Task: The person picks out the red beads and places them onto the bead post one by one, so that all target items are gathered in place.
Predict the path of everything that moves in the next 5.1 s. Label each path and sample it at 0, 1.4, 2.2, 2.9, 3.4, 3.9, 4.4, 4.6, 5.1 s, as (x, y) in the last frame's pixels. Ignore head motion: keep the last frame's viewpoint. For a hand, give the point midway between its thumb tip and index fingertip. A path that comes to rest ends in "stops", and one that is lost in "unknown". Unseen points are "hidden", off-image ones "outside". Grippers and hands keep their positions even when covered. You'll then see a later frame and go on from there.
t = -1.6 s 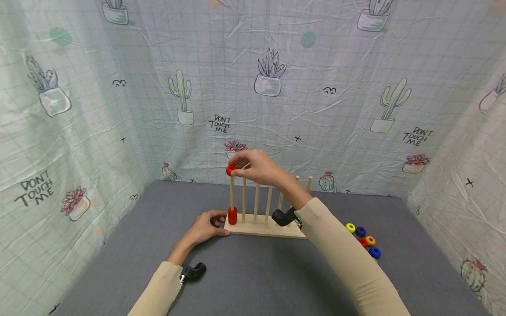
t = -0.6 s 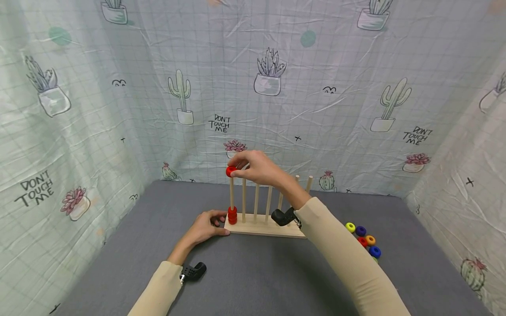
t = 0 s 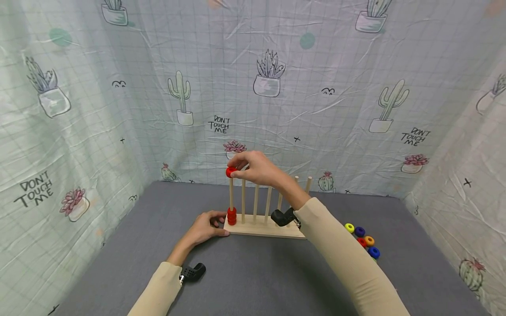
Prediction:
red ring bead: (231, 171) (232, 207) stops
right hand: (228, 172) (247, 183) (266, 209) (291, 222) (315, 227) (342, 231) (355, 237) (358, 241) (359, 244)

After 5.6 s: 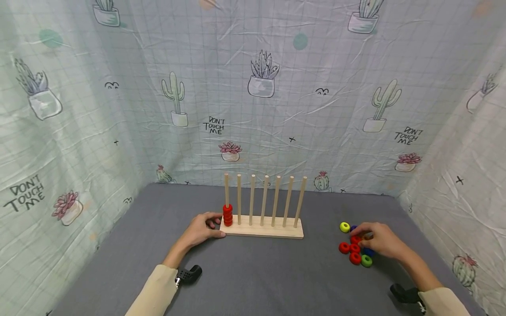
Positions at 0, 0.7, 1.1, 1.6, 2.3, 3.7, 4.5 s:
red ring bead: (356, 240) (354, 236) (348, 232) (338, 230) (329, 230) (311, 224) (297, 223)
right hand: (353, 243) (351, 237) (345, 234) (334, 231) (326, 232) (307, 227) (294, 225)

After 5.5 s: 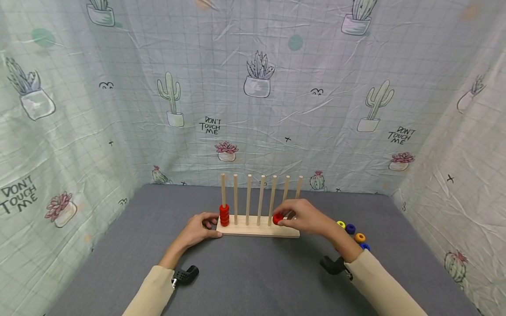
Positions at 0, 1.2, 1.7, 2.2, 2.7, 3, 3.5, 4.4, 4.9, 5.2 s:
red ring bead: (277, 219) (262, 211) (255, 208) (248, 206) (242, 200) (239, 197) (235, 190) (229, 180) (227, 173) (227, 170)
right hand: (274, 221) (258, 214) (252, 210) (245, 208) (239, 204) (235, 200) (231, 193) (225, 181) (224, 174) (223, 172)

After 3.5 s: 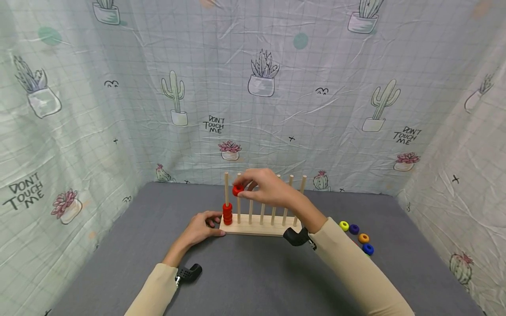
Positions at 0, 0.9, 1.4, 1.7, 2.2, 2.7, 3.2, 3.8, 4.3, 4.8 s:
red ring bead: (238, 190) (233, 179) (231, 173) (230, 169) (229, 168) (227, 168) stops
right hand: (234, 192) (229, 180) (227, 173) (227, 171) (226, 168) (224, 169) stops

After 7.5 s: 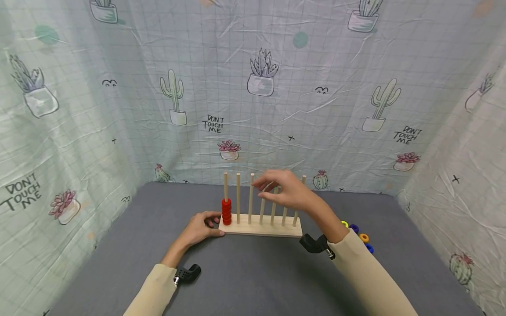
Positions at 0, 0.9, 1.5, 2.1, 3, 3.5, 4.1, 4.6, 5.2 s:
right hand: (254, 193) (279, 214) (302, 225) (331, 236) (341, 244) (340, 248) (339, 249) (338, 247) (333, 243)

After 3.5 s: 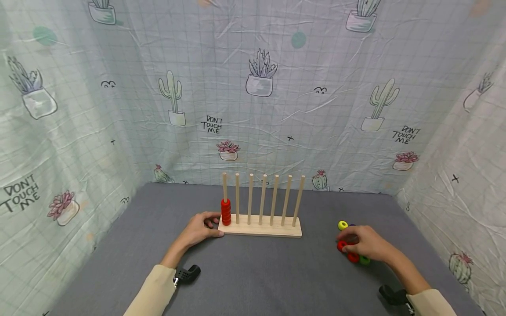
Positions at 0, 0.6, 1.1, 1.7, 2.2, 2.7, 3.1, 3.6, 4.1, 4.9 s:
red ring bead: (342, 246) (342, 246) (340, 244) (337, 241) (327, 239) (316, 236) (309, 232) (300, 229) (293, 226) (282, 222)
right hand: (339, 248) (339, 249) (337, 247) (333, 243) (324, 241) (311, 238) (305, 234) (296, 231) (289, 229) (277, 224)

